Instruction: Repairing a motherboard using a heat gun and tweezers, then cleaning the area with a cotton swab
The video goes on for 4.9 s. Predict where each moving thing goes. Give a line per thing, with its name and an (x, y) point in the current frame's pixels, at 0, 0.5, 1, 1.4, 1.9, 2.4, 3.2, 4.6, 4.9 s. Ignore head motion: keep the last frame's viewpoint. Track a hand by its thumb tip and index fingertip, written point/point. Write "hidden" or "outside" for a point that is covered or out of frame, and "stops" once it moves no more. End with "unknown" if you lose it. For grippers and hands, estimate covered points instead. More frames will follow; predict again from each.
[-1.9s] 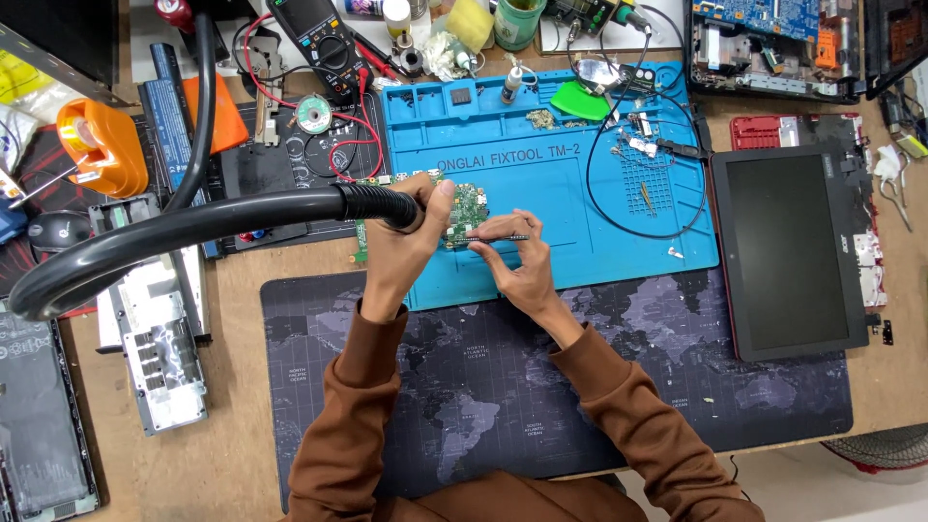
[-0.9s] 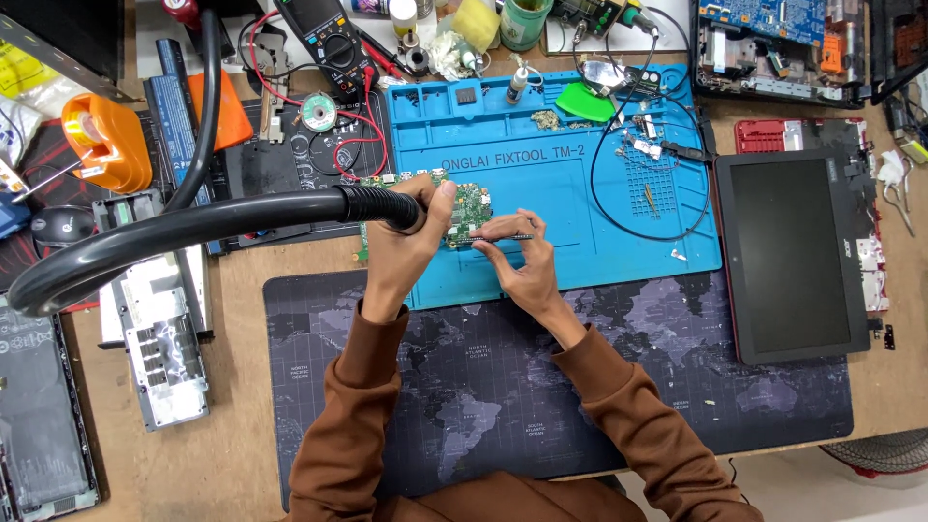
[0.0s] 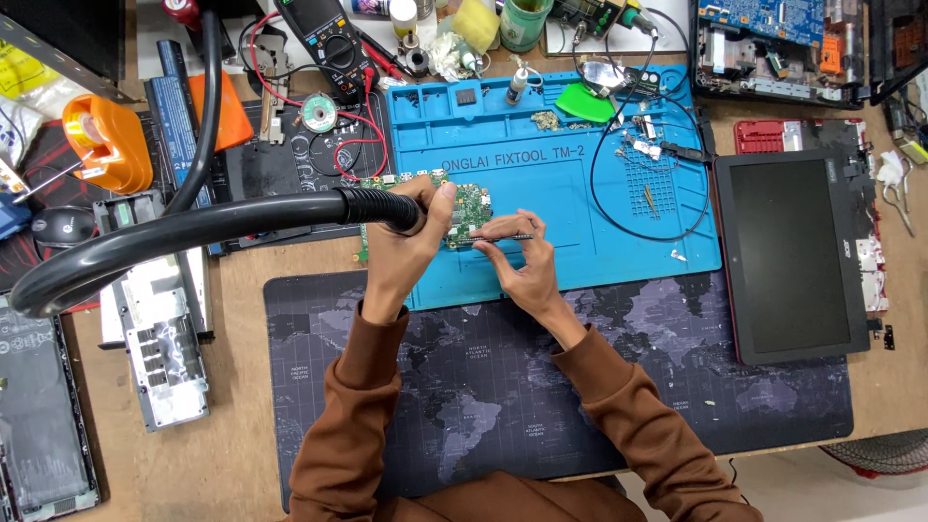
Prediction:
black heat gun with hose: (403, 212) (407, 212) (411, 210) (419, 212) (411, 216) (379, 214) (351, 237) (391, 213) (408, 201)
metal tweezers: (499, 238) (509, 232) (508, 235) (513, 233) (544, 199) stops
small brown flux bottle with white nozzle: (518, 84) (518, 84) (518, 84) (518, 84) (518, 84) (518, 84) (550, 228) (513, 229) (498, 235)
left hand: (451, 182)/(439, 231) (456, 183)/(444, 231) (460, 182)/(439, 233) (466, 185)/(445, 232) (464, 184)/(444, 235) (430, 172)/(427, 227) (407, 191)/(405, 248) (450, 181)/(440, 232) (457, 176)/(447, 224)
right hand: (477, 241)/(484, 239) (485, 235)/(494, 235) (483, 236)/(491, 236) (485, 235)/(495, 235) (526, 204)/(520, 181) (531, 120)/(554, 80) (558, 172)/(557, 177) (505, 233)/(506, 218) (490, 240)/(486, 225)

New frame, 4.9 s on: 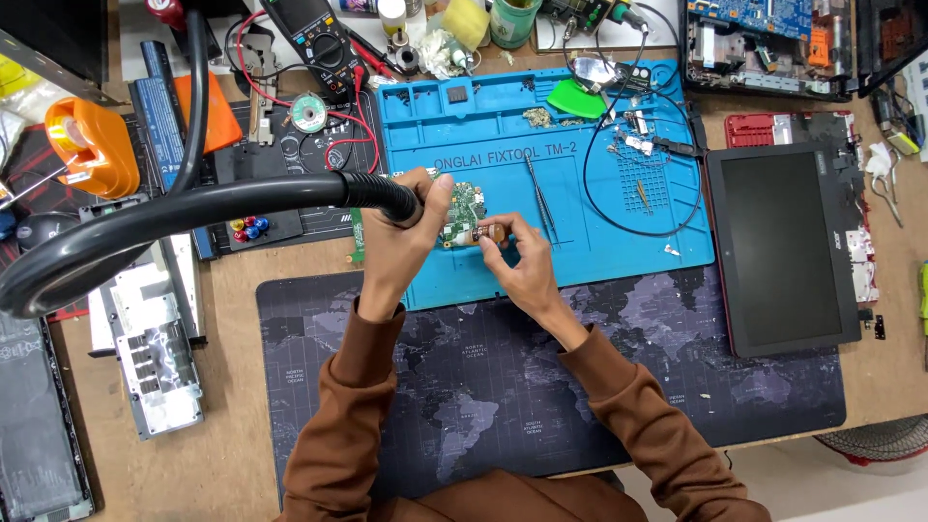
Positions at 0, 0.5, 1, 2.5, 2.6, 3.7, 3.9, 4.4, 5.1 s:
black heat gun with hose: (400, 202) (399, 203) (396, 206) (396, 208) (392, 207) (406, 209) (427, 221) stops
small brown flux bottle with white nozzle: (492, 233) (479, 236) (478, 237) (498, 227) (509, 210) (511, 89) stops
left hand: (449, 175)/(440, 224) (448, 177)/(433, 228) (447, 178)/(432, 229) (447, 178)/(433, 228) (446, 175)/(430, 229) (458, 182)/(441, 233) (475, 192)/(451, 239) stops
right hand: (483, 239)/(480, 223) (468, 243)/(470, 231) (468, 242)/(468, 231) (489, 232)/(491, 218) (507, 221)/(515, 202) (517, 166)/(531, 141) (533, 220)/(542, 193) (545, 227)/(539, 211) (510, 214)/(518, 196)

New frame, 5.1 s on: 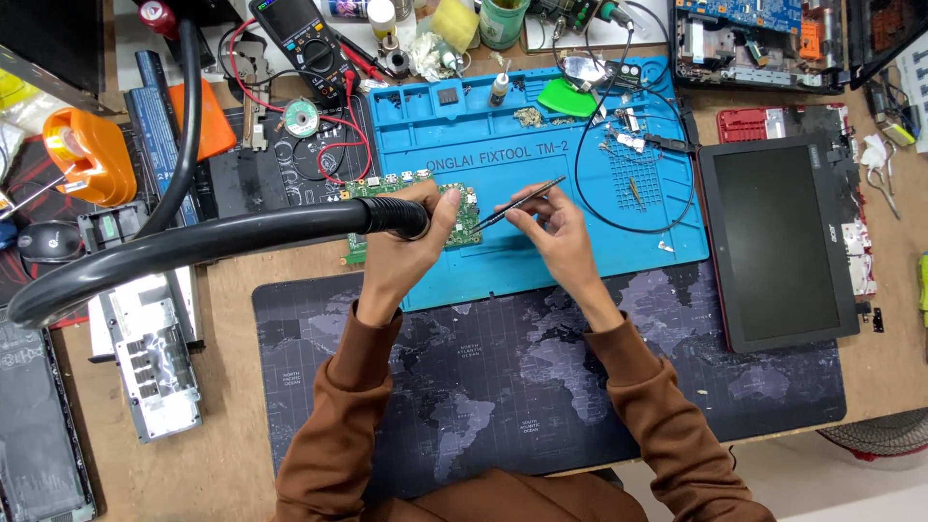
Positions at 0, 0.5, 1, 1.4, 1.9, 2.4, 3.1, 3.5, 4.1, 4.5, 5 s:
metal tweezers: (519, 203) (504, 223) (497, 229) stops
right hand: (500, 212)/(508, 195) (481, 229)/(494, 223) (477, 235)/(489, 231) (470, 238)/(483, 234) stops

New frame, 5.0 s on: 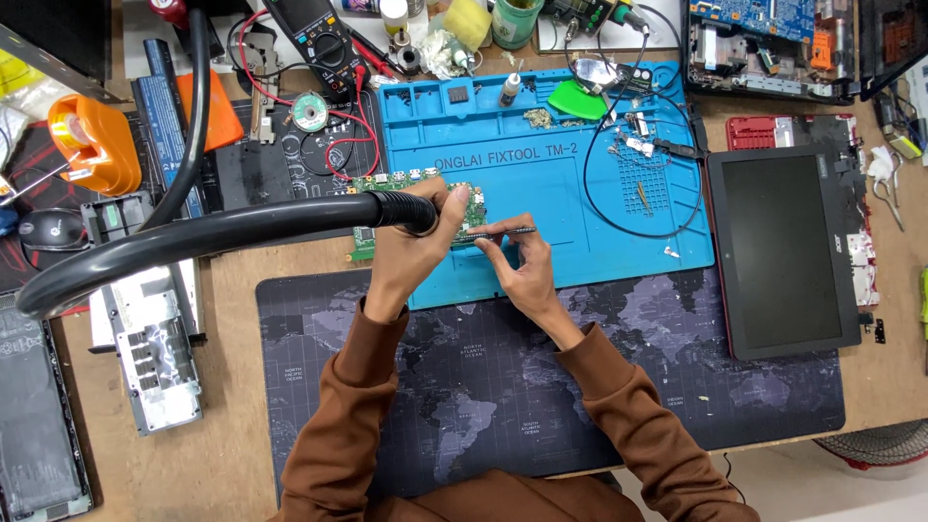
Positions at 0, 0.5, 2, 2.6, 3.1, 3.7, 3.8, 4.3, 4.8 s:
metal tweezers: (502, 232) (502, 229) (500, 231) (500, 231) (504, 239) (488, 255) stops
right hand: (478, 238)/(489, 235) (482, 236)/(491, 233) (480, 236)/(488, 233) (480, 235)/(490, 232) (478, 238)/(490, 234) (471, 254)/(477, 257) (468, 254)/(476, 257) (470, 253)/(476, 256) (471, 251)/(477, 250)

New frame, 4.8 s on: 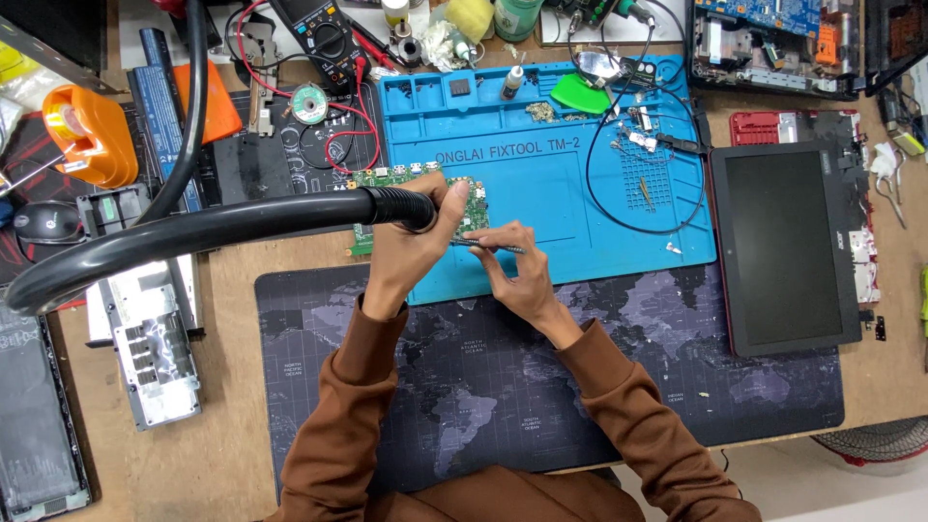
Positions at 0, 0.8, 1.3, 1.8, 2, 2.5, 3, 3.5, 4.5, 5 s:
black heat gun with hose: (415, 209) (416, 208) (416, 207) (414, 207) (396, 212) (304, 199) (378, 252) (313, 273) (58, 128) outside
metal tweezers: (490, 246) (498, 227) (499, 226) (511, 225) (525, 216) (537, 216) (520, 229) stops
left hand: (464, 179)/(442, 228) (465, 177)/(441, 227) (465, 178)/(443, 227) (465, 180)/(441, 229) (453, 174)/(440, 221) (255, 201)/(285, 178) (387, 273)/(358, 231) (285, 373)/(243, 321) (27, 192)/outside (29, 85)/(48, 106)
right hand: (472, 246)/(479, 245) (479, 231)/(488, 228) (479, 232)/(489, 228) (488, 226)/(498, 224) (509, 213)/(519, 211) (527, 229)/(536, 203) (400, 251)/(365, 255) (306, 283)/(306, 293) (218, 399)/(236, 369) (236, 357)/(248, 329)

